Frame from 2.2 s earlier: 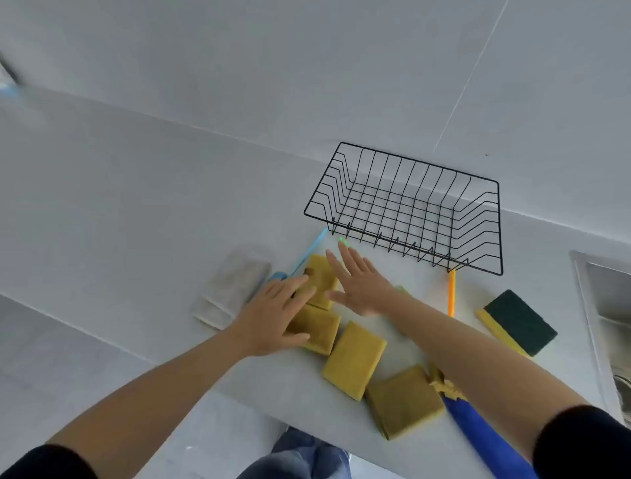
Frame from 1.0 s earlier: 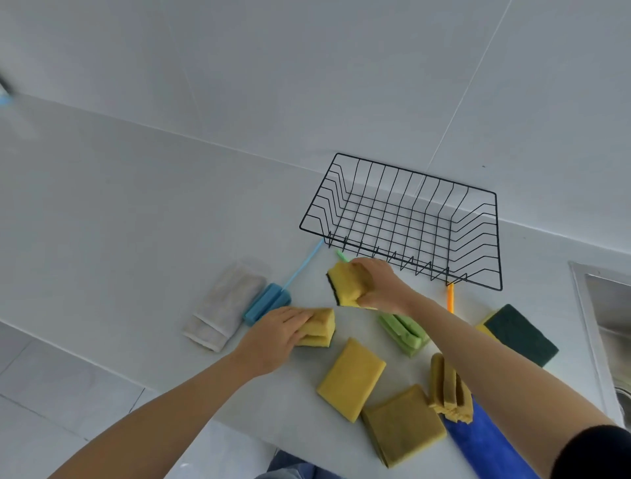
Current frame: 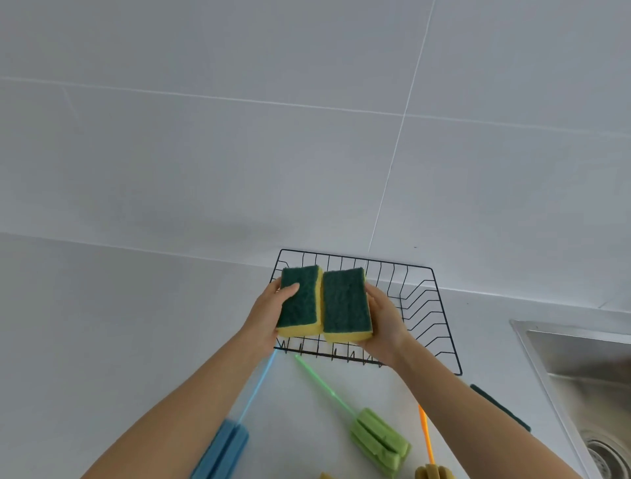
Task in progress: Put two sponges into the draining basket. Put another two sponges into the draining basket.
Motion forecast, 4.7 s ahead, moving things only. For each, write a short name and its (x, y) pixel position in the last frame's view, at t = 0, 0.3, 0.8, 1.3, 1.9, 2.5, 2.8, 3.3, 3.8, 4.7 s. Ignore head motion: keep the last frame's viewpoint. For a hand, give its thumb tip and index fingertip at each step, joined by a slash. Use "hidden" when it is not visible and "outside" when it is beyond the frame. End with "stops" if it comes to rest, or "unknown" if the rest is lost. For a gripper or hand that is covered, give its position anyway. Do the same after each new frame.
yellow and green sponge: (300, 300) (304, 279) (313, 291) (312, 293) (312, 291) (308, 297) stops
yellow and green sponge: (346, 304) (346, 281) (341, 294) (337, 295) (337, 293) (338, 301) stops
yellow and green sponge: outside outside outside outside outside outside outside outside outside (336, 358)
yellow and green sponge: outside outside outside outside outside outside outside outside outside (399, 337)
left hand: (297, 283)/(299, 275) (303, 268)/(299, 259) (303, 280)/(301, 276) (304, 285)/(304, 282) (305, 282)/(303, 271) (343, 351)/(316, 301) (351, 463)/(324, 381) outside outside (318, 324)/(334, 332)
right hand: (357, 285)/(336, 289) (347, 280)/(348, 276) (348, 295)/(346, 295) (347, 295)/(340, 294) (345, 290)/(345, 293) (360, 348)/(382, 301) (377, 457)/(391, 383) outside outside (410, 327)/(411, 340)

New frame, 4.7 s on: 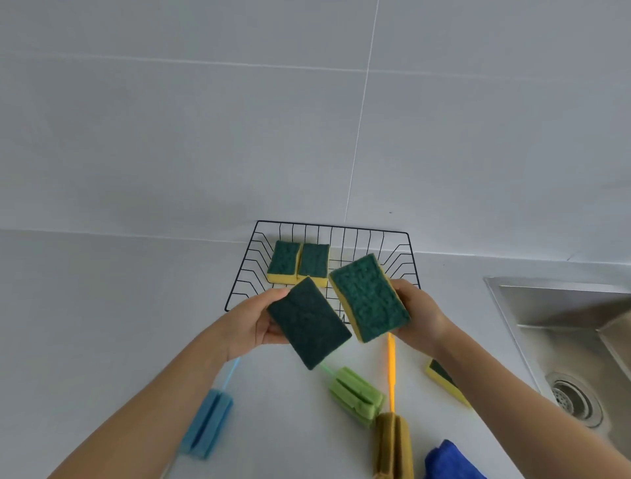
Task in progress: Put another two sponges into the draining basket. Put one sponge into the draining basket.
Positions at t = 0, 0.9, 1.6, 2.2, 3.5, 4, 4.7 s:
yellow and green sponge: (309, 322) (288, 239) (287, 250) (279, 257) stops
yellow and green sponge: (369, 297) (324, 247) (314, 257) stops
yellow and green sponge: (445, 379) (445, 379) (445, 379) (445, 379) (459, 373) (459, 327) (300, 226)
left hand: (289, 291)/(306, 298) (281, 231)/(280, 231) (278, 236)/(275, 241) (343, 251)/(328, 210) (462, 389)/(451, 358) (466, 312)/(449, 286) (293, 222)/(287, 207)
right hand: (380, 288)/(379, 299) (328, 237)/(335, 241) (321, 249)/(327, 249) (356, 241)/(388, 217) (469, 379)/(482, 365) (471, 328)/(473, 317) (308, 227)/(313, 224)

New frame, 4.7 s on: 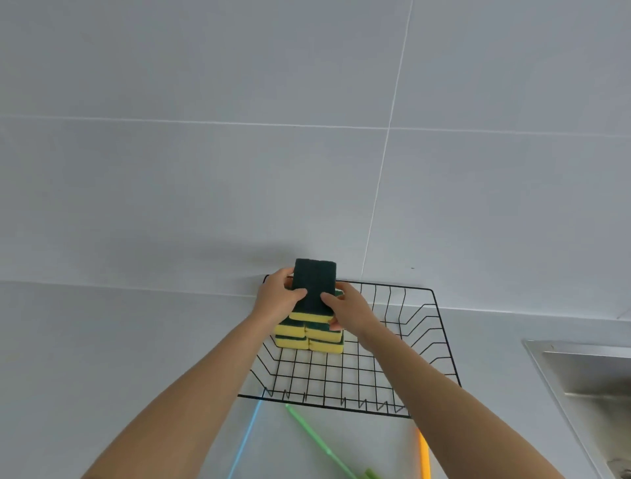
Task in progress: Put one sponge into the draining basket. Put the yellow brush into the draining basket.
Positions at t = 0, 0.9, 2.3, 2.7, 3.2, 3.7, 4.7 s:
yellow and green sponge: (314, 288) (304, 298) stops
yellow sponge brush with orange handle: (424, 456) (424, 456) (424, 456) outside outside (422, 377) (371, 361)
left hand: (305, 287)/(299, 267) (304, 286)/(286, 253) outside/(412, 469) outside (447, 477)/outside (351, 366)/(357, 360) (309, 349)/(307, 347)
right hand: (322, 292)/(328, 284) (332, 294)/(345, 268) outside outside outside (446, 388)/(423, 356) (390, 356)/(378, 332)

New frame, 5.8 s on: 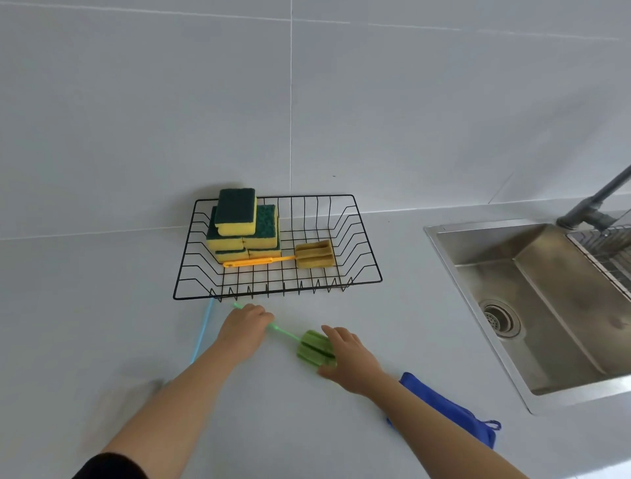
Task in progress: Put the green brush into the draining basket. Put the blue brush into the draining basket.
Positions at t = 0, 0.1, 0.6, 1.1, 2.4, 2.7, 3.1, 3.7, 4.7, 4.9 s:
green sponge brush: (314, 347) (313, 348) (325, 302) (319, 255) (314, 276) stops
blue sponge brush: (200, 339) (200, 339) (200, 339) (200, 339) (200, 339) (200, 339) (161, 405) (149, 430) (253, 258) (251, 263)
left hand: (255, 323)/(266, 316) (256, 329)/(262, 325) (252, 342)/(254, 330) (268, 254)/(272, 255) (198, 297)/(165, 248) (182, 369)/(128, 328) (183, 404)/(145, 379) (151, 443)/(146, 415) (245, 259)/(253, 250) (243, 265)/(252, 254)
right hand: (318, 367)/(320, 325) (323, 366)/(320, 330) (343, 306)/(326, 279) (338, 254)/(323, 245) (262, 279)/(268, 225) (190, 352)/(180, 291) (193, 362)/(168, 331) (223, 359)/(213, 361) (311, 245)/(308, 248) (307, 249)/(304, 253)

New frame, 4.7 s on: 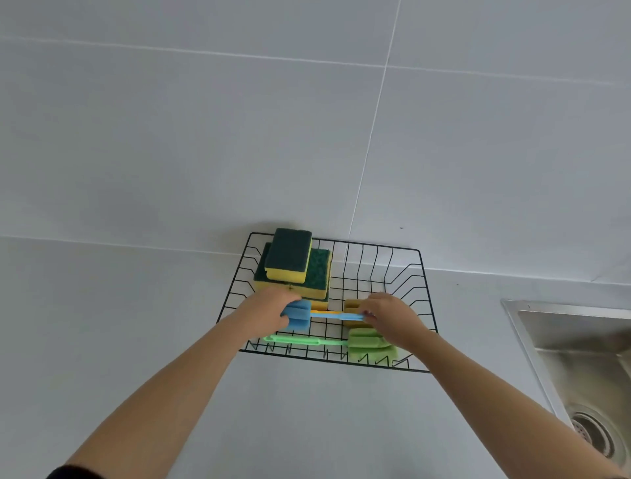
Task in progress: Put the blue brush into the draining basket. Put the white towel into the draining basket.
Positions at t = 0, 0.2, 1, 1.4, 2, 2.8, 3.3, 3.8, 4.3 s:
blue sponge brush: (297, 314) (293, 318) (282, 321) stops
white towel: outside outside outside outside outside (169, 460) (335, 311) (373, 271) (366, 285)
left hand: (288, 313)/(299, 302) (285, 316)/(296, 302) (269, 316)/(271, 282) (158, 379)/(132, 329) outside (129, 473)/(130, 456) (309, 299)/(297, 303) (357, 257)/(359, 252) (347, 266)/(348, 267)
right hand: (364, 308)/(360, 309) (358, 309)/(354, 312) (344, 306)/(334, 293) (229, 350)/(227, 289) (129, 446)/(111, 400) (178, 445)/(186, 422) (355, 299)/(366, 291) (397, 258)/(416, 254) (391, 283)/(392, 271)

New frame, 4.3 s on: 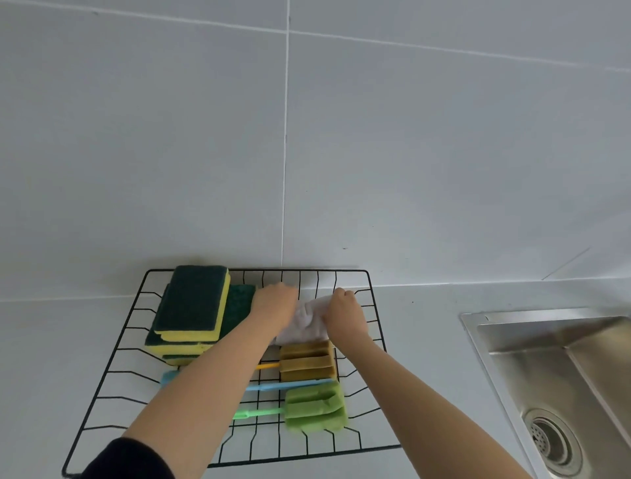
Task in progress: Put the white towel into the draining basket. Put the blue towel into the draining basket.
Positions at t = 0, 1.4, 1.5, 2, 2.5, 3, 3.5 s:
blue towel: hidden outside outside outside outside (335, 331) (307, 317)
left hand: (282, 300)/(284, 299) outside outside outside outside (314, 308)/(306, 306) (284, 297)/(279, 303)
right hand: (336, 317)/(338, 298) outside outside outside outside (368, 312)/(358, 304) (331, 299)/(327, 298)

